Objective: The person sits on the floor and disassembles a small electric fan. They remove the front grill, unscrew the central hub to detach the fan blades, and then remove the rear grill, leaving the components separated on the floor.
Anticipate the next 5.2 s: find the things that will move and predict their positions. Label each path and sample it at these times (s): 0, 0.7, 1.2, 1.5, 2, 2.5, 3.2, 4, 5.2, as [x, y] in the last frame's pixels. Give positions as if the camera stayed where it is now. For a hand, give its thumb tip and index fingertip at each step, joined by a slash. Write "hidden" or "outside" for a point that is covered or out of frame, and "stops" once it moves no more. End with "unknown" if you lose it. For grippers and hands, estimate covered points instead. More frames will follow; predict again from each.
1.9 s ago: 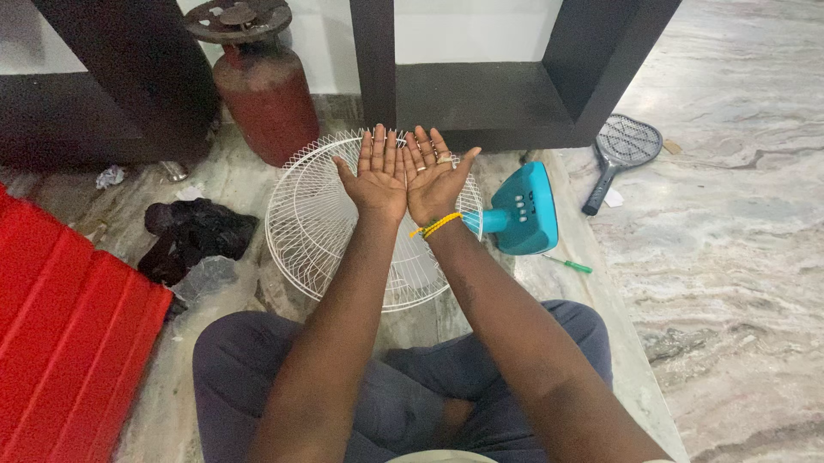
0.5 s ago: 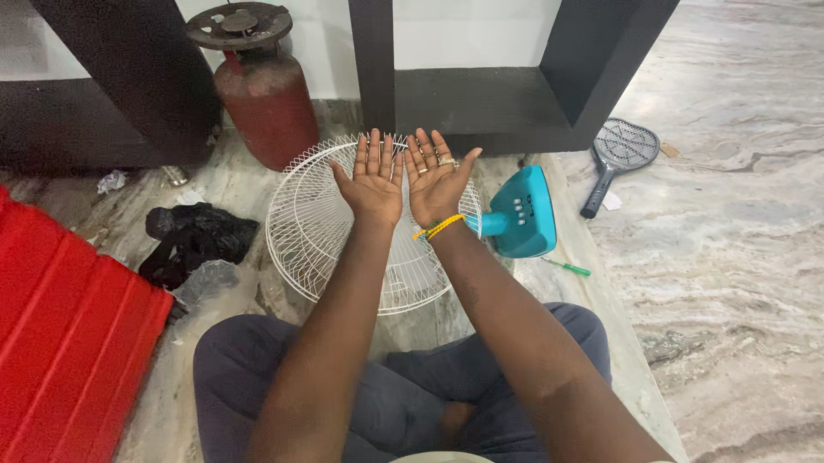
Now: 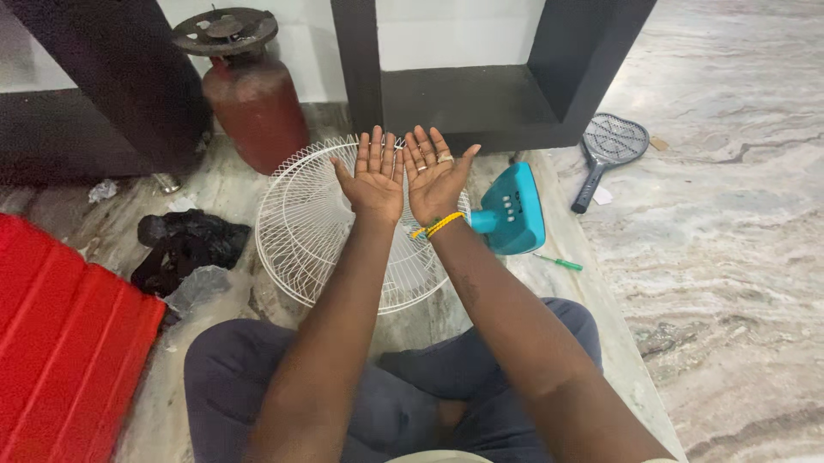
green screwdriver: [560, 262] [560, 262] [560, 262] [560, 262] [561, 256] [562, 249] [611, 216] [522, 146] [371, 174]
left hand: [329, 160]/[367, 133] [443, 142]/[484, 127] [564, 147]/[591, 150] [619, 197]/[624, 205] [590, 236]/[580, 242] [563, 247]/[537, 241] [607, 209]/[602, 209] [508, 139]/[506, 127] [337, 165]/[343, 161]
right hand: [480, 146]/[430, 130] [590, 147]/[536, 132] [660, 169]/[617, 162] [621, 202]/[607, 203] [573, 250]/[574, 237] [565, 267]/[563, 249] [619, 224]/[612, 218] [537, 150]/[539, 138] [378, 179]/[377, 171]

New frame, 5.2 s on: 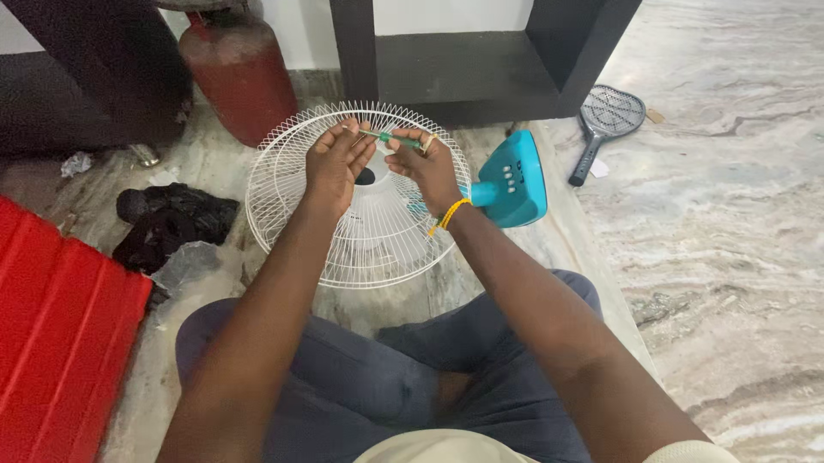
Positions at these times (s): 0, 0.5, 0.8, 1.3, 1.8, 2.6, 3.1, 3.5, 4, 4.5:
green screwdriver: [389, 138] [391, 135] [395, 135] [457, 127] [473, 161] [474, 152] [471, 156] [470, 160] [460, 163] [458, 159]
left hand: [352, 128]/[357, 125] [356, 136]/[353, 127] [359, 138]/[358, 134] [253, 138]/[251, 134] [238, 166]/[238, 163] [258, 180]/[246, 171] [261, 179]/[251, 170] [260, 180]/[247, 173] [243, 181]/[239, 174] [240, 183]/[227, 178]
right hand: [395, 143]/[393, 136] [400, 143]/[402, 130] [402, 137]/[402, 127] [466, 127]/[465, 126] [462, 159]/[462, 150] [469, 157]/[466, 147] [457, 169]/[467, 147] [457, 173]/[466, 150] [449, 173]/[458, 150] [446, 170]/[452, 147]

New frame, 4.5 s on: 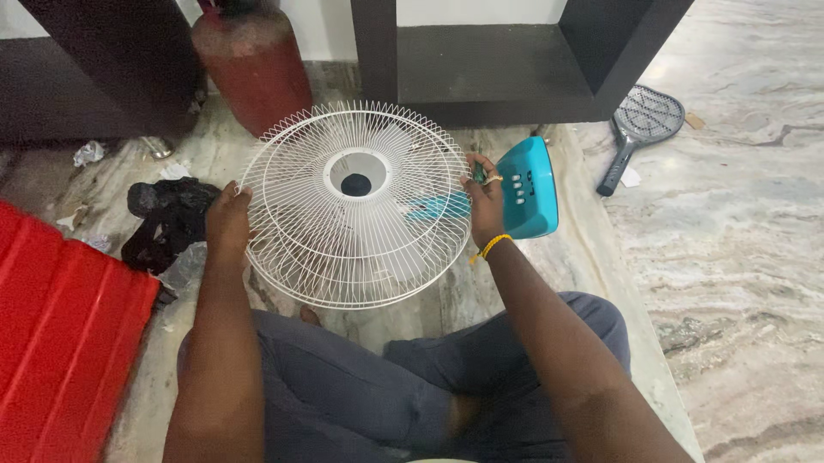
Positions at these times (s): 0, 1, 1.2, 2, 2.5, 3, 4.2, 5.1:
right hand: [464, 181]/[472, 157] [462, 181]/[479, 154] [461, 180]/[475, 158] [460, 180]/[474, 156] [459, 179]/[475, 154] [459, 177]/[475, 150] [461, 170]/[478, 141] [461, 169]/[476, 143]

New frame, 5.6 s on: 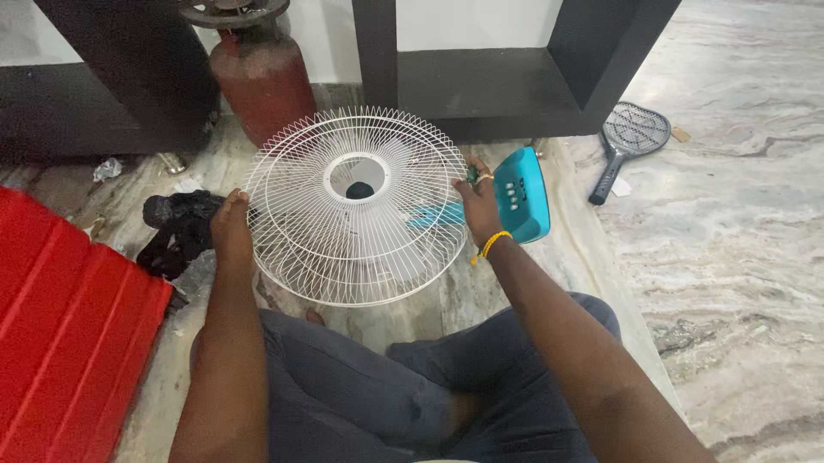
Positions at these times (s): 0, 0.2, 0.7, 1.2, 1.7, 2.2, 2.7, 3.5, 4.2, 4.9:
green screwdriver: [471, 172] [472, 172] [472, 174] [470, 175] [475, 168] [508, 150] [540, 135] [549, 128] [605, 123] [713, 155]
white front fan grill: [357, 195] [356, 196] [356, 197] [356, 198] [359, 191] [382, 178] [409, 166] [414, 164] [461, 151] [573, 162]
left hand: [244, 197]/[242, 190] [244, 197]/[243, 190] [243, 197]/[242, 191] [244, 199]/[242, 192] [247, 193]/[242, 184] [267, 178]/[266, 166] [295, 162]/[294, 149] [303, 165]/[298, 154] [350, 147]/[353, 131] [477, 141]/[458, 118]
right hand: [455, 181]/[467, 158] [455, 181]/[466, 158] [455, 182]/[465, 156] [453, 184]/[465, 160] [458, 177]/[468, 154] [487, 160]/[502, 134] [523, 144]/[538, 116] [529, 140]/[543, 110] [585, 132]/[600, 105] [704, 163]/[710, 144]

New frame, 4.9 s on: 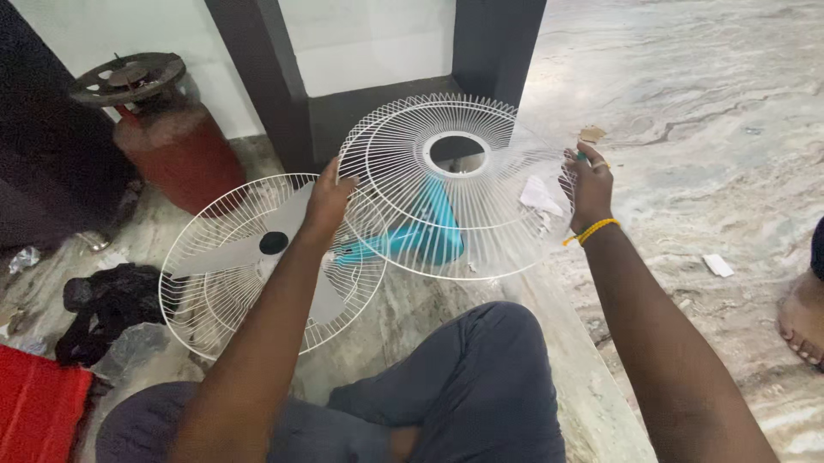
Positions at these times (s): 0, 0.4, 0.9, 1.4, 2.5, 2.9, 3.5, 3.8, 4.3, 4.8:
green screwdriver: [581, 154] [644, 178] [700, 206] [725, 200] [607, 193] [597, 200] [550, 205] [527, 185] [427, 162] [332, 211]
white front fan grill: [457, 180] [528, 194] [576, 217] [594, 226] [524, 232] [525, 236] stops
left hand: [356, 176]/[341, 156] [448, 211]/[407, 165] [497, 234]/[478, 176] [511, 251]/[509, 209] [464, 262]/[476, 229] [471, 259]/[479, 233] [494, 274]/[483, 247] [532, 253]/[515, 222] [398, 194]/[408, 182] [173, 236]/[179, 218]
right hand: [574, 163]/[577, 145] [644, 194]/[643, 171] [697, 223]/[699, 198] [720, 216]/[722, 193] [592, 213]/[602, 188] [581, 214]/[594, 193] [537, 210]/[543, 195] [518, 193]/[519, 181] [422, 169]/[419, 160] [325, 227]/[317, 208]

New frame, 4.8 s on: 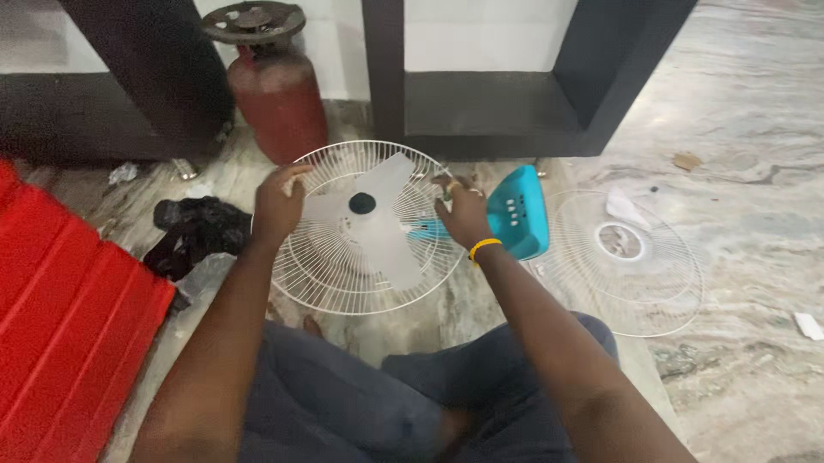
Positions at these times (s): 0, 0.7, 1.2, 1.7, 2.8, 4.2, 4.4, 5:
green screwdriver: [449, 188] [456, 212] [481, 214] [502, 224] hidden hidden hidden hidden
teal table fan with rear grill: [435, 229] [441, 232] [458, 230] [462, 232] [483, 230] [455, 225] stops
translucent three-blade fan propeller: [366, 217] [364, 224] [382, 222] [382, 223] [381, 219] [373, 227] [379, 227] [380, 240]
dark round hub cap: [362, 203] [359, 210] [378, 209] [378, 209] [386, 208] [369, 211] [372, 210] [373, 224]
left hand: [300, 182]/[308, 166] [269, 212]/[265, 206] [286, 209]/[282, 206] [293, 209]/[280, 206] [421, 264]/[430, 244] [369, 244]/[370, 192] [371, 243]/[374, 192] [367, 257]/[378, 206]
right hand: [438, 202]/[436, 182] [462, 231]/[445, 203] [474, 229]/[469, 204] [501, 236]/[506, 219] [498, 276]/[497, 279] [373, 216]/[366, 203] [375, 216]/[368, 203] [380, 231]/[370, 218]

